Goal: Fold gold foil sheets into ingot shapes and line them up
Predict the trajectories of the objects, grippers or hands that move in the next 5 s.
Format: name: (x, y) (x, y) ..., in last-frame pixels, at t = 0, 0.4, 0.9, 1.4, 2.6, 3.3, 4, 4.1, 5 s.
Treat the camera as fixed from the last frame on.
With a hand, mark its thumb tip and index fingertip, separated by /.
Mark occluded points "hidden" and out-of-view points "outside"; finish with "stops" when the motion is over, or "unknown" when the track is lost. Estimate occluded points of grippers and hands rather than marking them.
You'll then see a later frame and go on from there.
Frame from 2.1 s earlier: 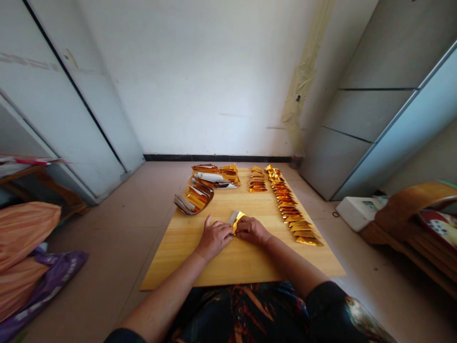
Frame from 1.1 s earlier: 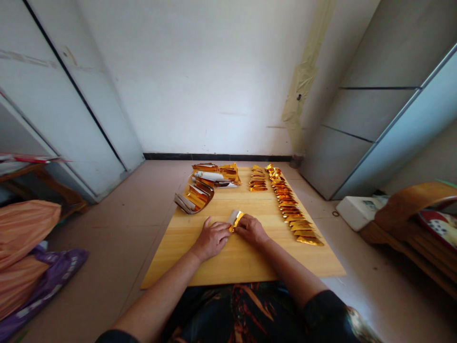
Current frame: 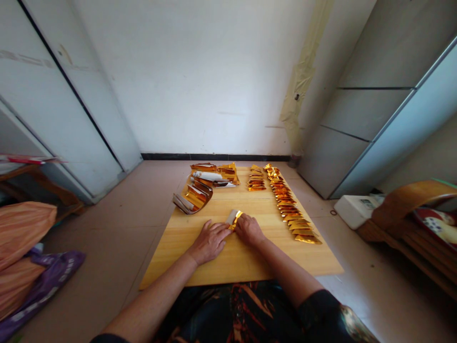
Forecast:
left hand: (222, 241)/(234, 231) (224, 241)/(233, 234) (224, 240)/(233, 234) (224, 241)/(234, 234) (225, 239)/(233, 234) (226, 227)/(230, 229) (226, 229)/(228, 231) (227, 231)/(228, 231) (231, 230)/(231, 231)
right hand: (236, 225)/(237, 227) (236, 225)/(237, 227) (240, 225)/(238, 227) (236, 229)/(237, 227) (237, 227)/(237, 226) (236, 227)/(236, 231) (236, 235)/(234, 237) unknown

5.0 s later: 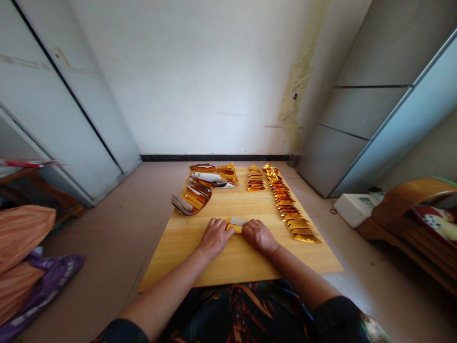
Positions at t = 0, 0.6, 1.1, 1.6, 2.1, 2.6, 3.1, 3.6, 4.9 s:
right hand: (243, 231)/(244, 235) (244, 231)/(242, 233) (244, 230)/(244, 231) (242, 226)/(243, 228) (241, 225)/(243, 227) stops

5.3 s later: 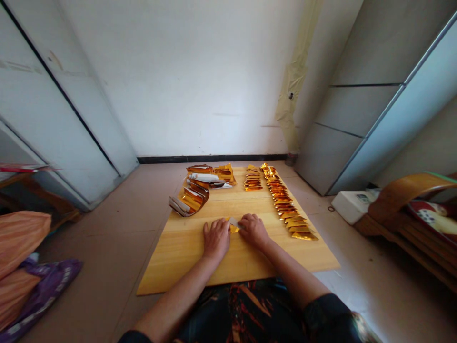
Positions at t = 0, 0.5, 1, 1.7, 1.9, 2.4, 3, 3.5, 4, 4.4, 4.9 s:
left hand: (227, 229)/(231, 227) (225, 225)/(232, 225) (227, 230)/(232, 232) (225, 233)/(232, 235) (224, 234)/(232, 236) (222, 236)/(232, 237) (218, 237)/(231, 238) (218, 239)/(230, 238) (217, 239)/(231, 236) (219, 239)/(231, 237) (223, 238)/(234, 235)
right hand: (241, 229)/(238, 225) (234, 236)/(235, 235) (239, 239)/(237, 236) (238, 234)/(236, 234) (236, 233)/(235, 236) (238, 233)/(233, 235) (236, 233)/(235, 235) (236, 230)/(235, 231) (235, 231)/(235, 231) (241, 229)/(237, 230) (241, 228)/(237, 230)

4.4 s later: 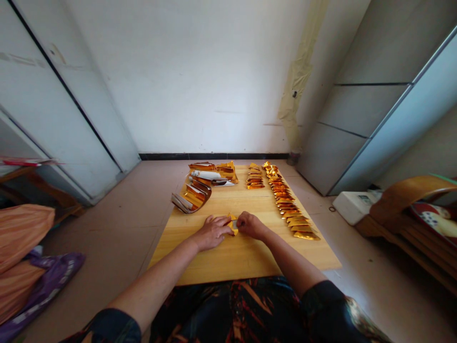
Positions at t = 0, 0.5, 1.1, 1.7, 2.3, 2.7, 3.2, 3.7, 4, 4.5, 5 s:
left hand: (221, 236)/(233, 235) (225, 236)/(235, 233) (230, 234)/(234, 233) (223, 230)/(227, 231) (226, 228)/(229, 229) (226, 229)/(229, 229) (228, 230)/(229, 227) (228, 225)/(227, 227) (226, 225)/(230, 221) (225, 218)/(231, 216) (226, 217)/(232, 214)
right hand: (242, 227)/(238, 228) (243, 226)/(239, 228) (237, 237)/(239, 239) (235, 236)/(237, 236) (237, 230)/(240, 228) (237, 229)/(239, 230) (236, 228)/(240, 228) (239, 224)/(241, 226) (241, 221)/(241, 225) (241, 221)/(242, 223) (243, 219)/(242, 221)

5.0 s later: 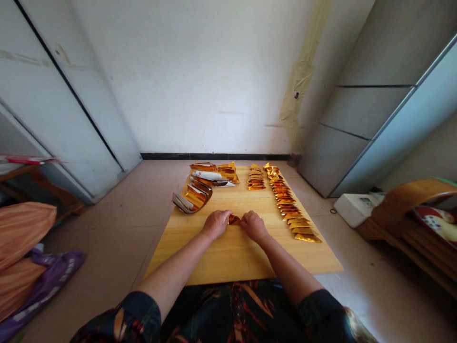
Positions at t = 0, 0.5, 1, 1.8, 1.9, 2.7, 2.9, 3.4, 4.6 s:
left hand: (227, 217)/(232, 215) (227, 218)/(232, 213) (227, 218)/(231, 214) (228, 218)/(230, 218) (226, 219)/(230, 219) (233, 224)/(237, 223) (234, 224)/(238, 224) (227, 224)/(234, 225) (226, 226)/(232, 223)

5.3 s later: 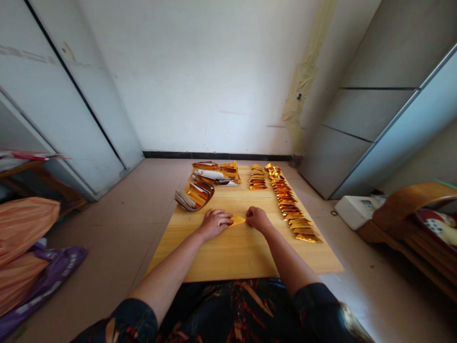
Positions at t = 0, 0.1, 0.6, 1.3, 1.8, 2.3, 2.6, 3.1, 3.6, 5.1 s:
right hand: (250, 221)/(246, 218) (250, 220)/(244, 218) (244, 223)/(240, 222) (239, 222)/(239, 226) (239, 221)/(240, 224) (241, 222)/(241, 223) (243, 219)/(242, 221) stops

